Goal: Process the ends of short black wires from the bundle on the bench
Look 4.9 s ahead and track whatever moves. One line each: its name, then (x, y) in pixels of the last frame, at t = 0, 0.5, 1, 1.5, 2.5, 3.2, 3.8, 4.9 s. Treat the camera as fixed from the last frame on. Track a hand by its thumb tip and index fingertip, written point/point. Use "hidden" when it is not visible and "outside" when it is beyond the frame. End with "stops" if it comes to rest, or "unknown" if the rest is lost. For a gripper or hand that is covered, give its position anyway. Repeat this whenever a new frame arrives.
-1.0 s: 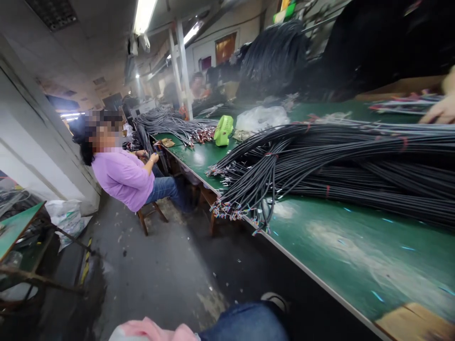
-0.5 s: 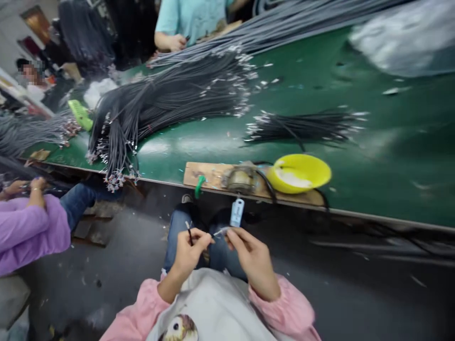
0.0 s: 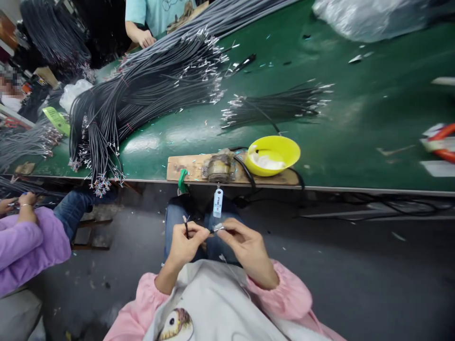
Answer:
pair of short black wires: (198, 231) (195, 227) (197, 219) (199, 221) (199, 235) (198, 231) (214, 237) (205, 248)
left hand: (209, 231)/(211, 237) (209, 228)/(207, 228) (211, 218)/(211, 222) (214, 222)/(214, 226) (211, 235)/(218, 235) (204, 233)/(209, 232) (199, 240)/(209, 246) (189, 228)/(207, 234)
right hand: (214, 231)/(215, 233) (225, 192)/(220, 206) (224, 188)/(212, 199) (232, 195)/(216, 205) (208, 230)/(208, 233) (217, 222)/(212, 220) (250, 222)/(250, 218) (237, 229)/(240, 223)

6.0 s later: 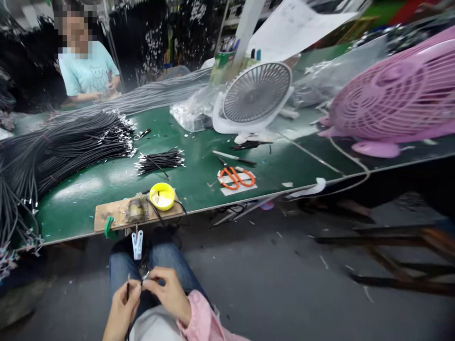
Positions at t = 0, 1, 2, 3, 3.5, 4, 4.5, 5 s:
pair of short black wires: (134, 286) (142, 287) (129, 274) (145, 288) (146, 285) (152, 262) (145, 288) (140, 293)
left hand: (141, 285)/(142, 295) (144, 285)/(150, 290) (137, 270)/(141, 271) (148, 290)/(153, 282) (154, 278)/(157, 284) (161, 262)/(161, 265) (151, 282)/(157, 283) (146, 298)/(155, 299)
right hand: (143, 283)/(143, 288) (148, 280)/(147, 282) (135, 239)/(131, 246) (144, 283)/(144, 287) (150, 268)/(155, 280) (158, 252)/(164, 263) (159, 261)/(159, 268) (144, 287)/(150, 292)

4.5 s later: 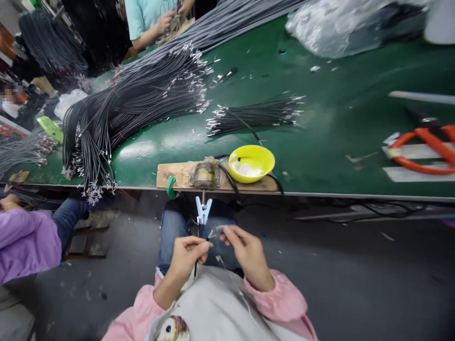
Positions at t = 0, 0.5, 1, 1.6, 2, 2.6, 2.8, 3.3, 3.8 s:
pair of short black wires: (198, 244) (196, 247) (190, 243) (184, 229) (181, 239) (179, 236) (180, 238) (185, 246) (189, 245)
left hand: (207, 243)/(212, 245) (202, 254)/(209, 258) (204, 246)/(200, 246) (193, 232)/(193, 229) (190, 240)/(195, 238) (185, 234)/(189, 239) (187, 236)/(189, 240) (192, 244)/(195, 248) (200, 248)/(201, 251)
right hand: (221, 228)/(217, 234) (202, 245)/(207, 251) (205, 231)/(204, 231) (208, 201)/(202, 213) (203, 236)/(195, 232) (208, 236)/(207, 240) (210, 234)/(206, 238) (207, 229)/(209, 238) (206, 244)/(203, 248)

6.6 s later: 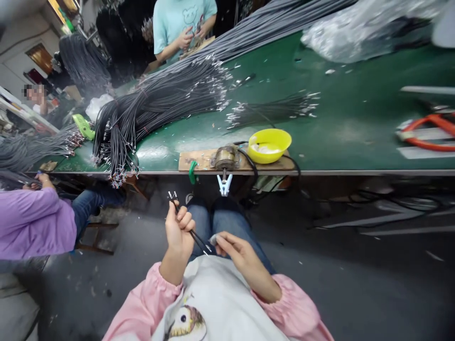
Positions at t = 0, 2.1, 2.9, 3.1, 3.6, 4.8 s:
pair of short black wires: (191, 228) hidden (239, 127) (246, 130) (259, 104) hidden
right hand: (216, 237)/(213, 246) (265, 89)/(263, 96) (270, 101)/(266, 105) (274, 104)/(269, 107) (275, 99)/(268, 104) (268, 98)/(262, 105)

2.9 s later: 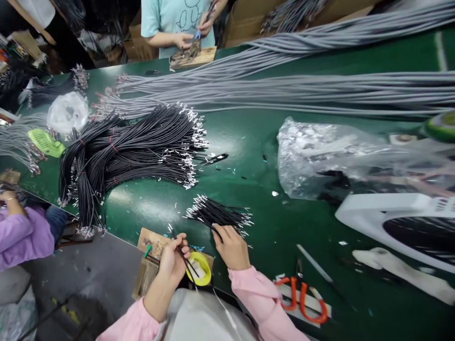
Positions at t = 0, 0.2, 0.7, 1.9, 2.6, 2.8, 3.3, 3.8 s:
pair of short black wires: (185, 255) (190, 253) (207, 230) hidden hidden hidden hidden hidden
bundle of short black wires: (219, 215) (219, 215) (219, 215) (219, 216) (215, 206) (222, 213) (218, 212) (214, 195)
left hand: (182, 237)/(182, 236) (187, 236)/(186, 233) (201, 234)/(198, 229) (206, 238)/(202, 232) (218, 225)/(214, 223) (220, 225)/(218, 218) (221, 220)/(215, 211) (224, 205)/(204, 194)
right hand: (215, 229)/(213, 226) (217, 232)/(214, 229) (218, 230)/(215, 224) (217, 217)/(214, 212) (225, 219)/(226, 216) (243, 214)/(247, 208) (232, 222)/(234, 226) (231, 200)/(235, 199)

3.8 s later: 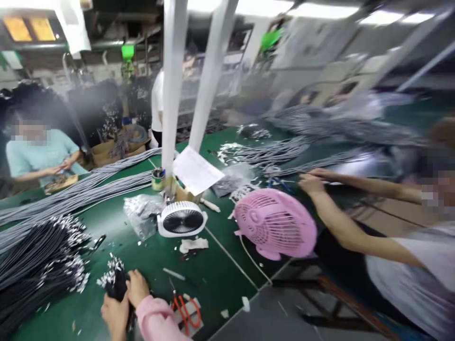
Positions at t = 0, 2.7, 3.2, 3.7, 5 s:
bundle of short black wires: (117, 284) (116, 284) (116, 287) (117, 291) (121, 298)
single short black wire: hidden hidden (149, 324) (151, 333) (155, 330)
right hand: (125, 278)/(130, 275) (177, 283)/(176, 279) (173, 305)/(177, 301) (158, 331)/(154, 331) (154, 323)/(158, 323)

